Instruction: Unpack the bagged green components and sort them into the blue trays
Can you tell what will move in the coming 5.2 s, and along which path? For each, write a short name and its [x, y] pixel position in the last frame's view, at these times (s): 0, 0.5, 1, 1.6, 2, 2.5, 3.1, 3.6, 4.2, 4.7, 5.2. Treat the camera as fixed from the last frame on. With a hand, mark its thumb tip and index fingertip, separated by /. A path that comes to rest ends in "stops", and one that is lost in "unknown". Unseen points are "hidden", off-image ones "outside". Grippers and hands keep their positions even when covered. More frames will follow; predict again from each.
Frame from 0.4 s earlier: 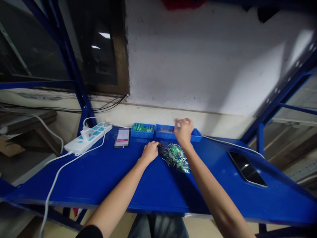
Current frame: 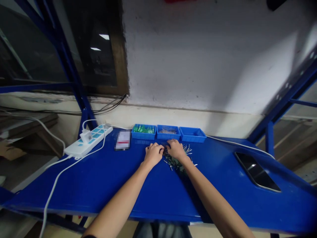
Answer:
small clear plastic bag: hidden [167, 143] [165, 140] [165, 142] [163, 147] [163, 148] [163, 144] [164, 145] [164, 145] [166, 145] [162, 143]
left hand: [162, 150]/[164, 150] [166, 149]/[166, 150] [163, 143]/[164, 145] [165, 143]/[165, 144] [163, 149]/[164, 145] [161, 151]/[163, 152] [160, 143]/[161, 143] [158, 145]/[161, 146] [158, 142]/[162, 145] [162, 148]/[166, 148] [158, 140]/[164, 146]

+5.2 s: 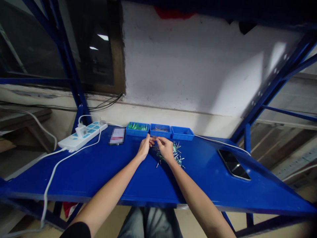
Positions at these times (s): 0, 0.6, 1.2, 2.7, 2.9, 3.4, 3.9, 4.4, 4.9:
left hand: [150, 136]/[156, 142] [157, 142]/[160, 143] [153, 136]/[156, 138] [156, 142]/[158, 142] [154, 139]/[156, 140] [154, 138]/[154, 141] [156, 141]/[157, 140] stops
right hand: [157, 140]/[155, 139] [161, 137]/[158, 143] [160, 141]/[156, 141] [159, 143]/[158, 143] [158, 144]/[157, 145] [160, 140]/[159, 142] [160, 139]/[159, 146] stops

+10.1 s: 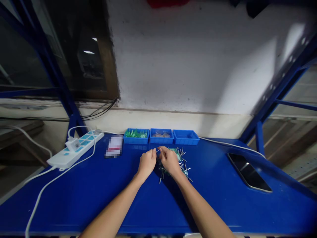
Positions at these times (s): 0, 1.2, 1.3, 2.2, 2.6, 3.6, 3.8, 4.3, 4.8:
small clear plastic bag: [158, 151] [155, 158] [155, 156] [158, 149] [159, 149] [161, 148] [157, 149] [158, 146] [159, 148]
left hand: [155, 150]/[156, 158] [151, 157]/[154, 154] [150, 153]/[154, 153] [155, 149]/[157, 153] [156, 151]/[158, 156] [154, 145]/[155, 159] [153, 142]/[157, 156] [157, 148]/[157, 148] [158, 149]/[159, 149]
right hand: [161, 150]/[157, 148] [161, 152]/[160, 150] [161, 152]/[159, 150] [159, 149]/[159, 152] [160, 149]/[160, 154] [164, 149]/[162, 152] [161, 151]/[159, 151] [159, 152]/[160, 151] [158, 154]/[162, 158]

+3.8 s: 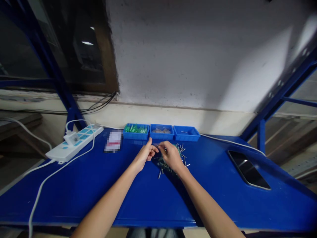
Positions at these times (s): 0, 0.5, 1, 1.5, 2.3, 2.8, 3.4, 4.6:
small clear plastic bag: [157, 145] [157, 142] [158, 145] [158, 146] [161, 145] [156, 142] [160, 145] [178, 134]
left hand: [152, 138]/[157, 152] [157, 144]/[157, 144] [158, 145]/[158, 145] [157, 145]/[158, 144] [156, 145]/[158, 145] [153, 143]/[154, 142] [155, 144]/[159, 147] [164, 157]/[161, 152]
right hand: [161, 147]/[158, 147] [158, 148]/[160, 147] [158, 150]/[162, 154] [158, 148]/[162, 150] [161, 145]/[165, 142] [160, 147]/[158, 146] [163, 146]/[162, 146] [173, 137]/[174, 129]

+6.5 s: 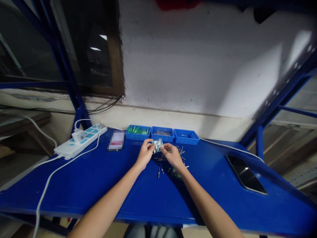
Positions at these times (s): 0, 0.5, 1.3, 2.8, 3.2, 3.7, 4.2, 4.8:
small bag of green components: [158, 145] [157, 144] [155, 141] [157, 147] [159, 146] [155, 150] [122, 127] [129, 126]
left hand: [156, 145]/[154, 141] [159, 149]/[157, 140] [156, 145]/[155, 143] [154, 143]/[158, 149] [156, 148]/[159, 145] [156, 142]/[157, 145] [124, 124]/[122, 123] [130, 126]/[129, 123]
right hand: [161, 146]/[161, 148] [160, 147]/[161, 148] [165, 144]/[165, 141] [161, 148]/[160, 148] [162, 145]/[159, 147] [160, 155]/[150, 148] [160, 151]/[156, 145] [161, 149]/[159, 145]

